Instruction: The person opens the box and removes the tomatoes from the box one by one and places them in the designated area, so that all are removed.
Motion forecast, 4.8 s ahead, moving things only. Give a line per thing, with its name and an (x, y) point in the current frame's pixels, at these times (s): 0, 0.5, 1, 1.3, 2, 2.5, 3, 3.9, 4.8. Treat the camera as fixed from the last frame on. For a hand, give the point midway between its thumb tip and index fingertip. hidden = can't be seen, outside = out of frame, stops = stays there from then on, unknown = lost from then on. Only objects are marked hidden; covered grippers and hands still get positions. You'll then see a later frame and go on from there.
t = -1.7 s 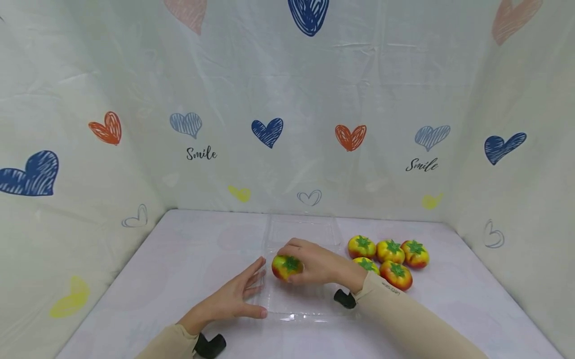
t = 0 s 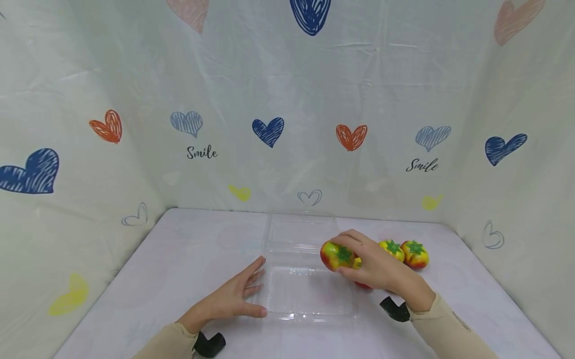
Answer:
red and yellow tomato: (337, 256) (350, 257) (360, 257) (368, 257) (384, 257) (395, 256) (403, 254) (417, 255) (424, 267)
right hand: (331, 261) (343, 261) (355, 262) (364, 260) (380, 259) (390, 258) (399, 257) (414, 256) (419, 266)

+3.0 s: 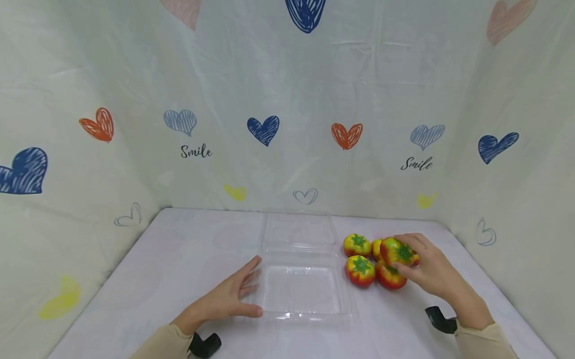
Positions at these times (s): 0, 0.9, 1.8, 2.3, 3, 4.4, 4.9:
red and yellow tomato: (398, 252) (412, 253) (419, 265) (420, 270) (419, 276) stops
right hand: (394, 255) (409, 254) (414, 264) (415, 270) (414, 275) (409, 269) (406, 260)

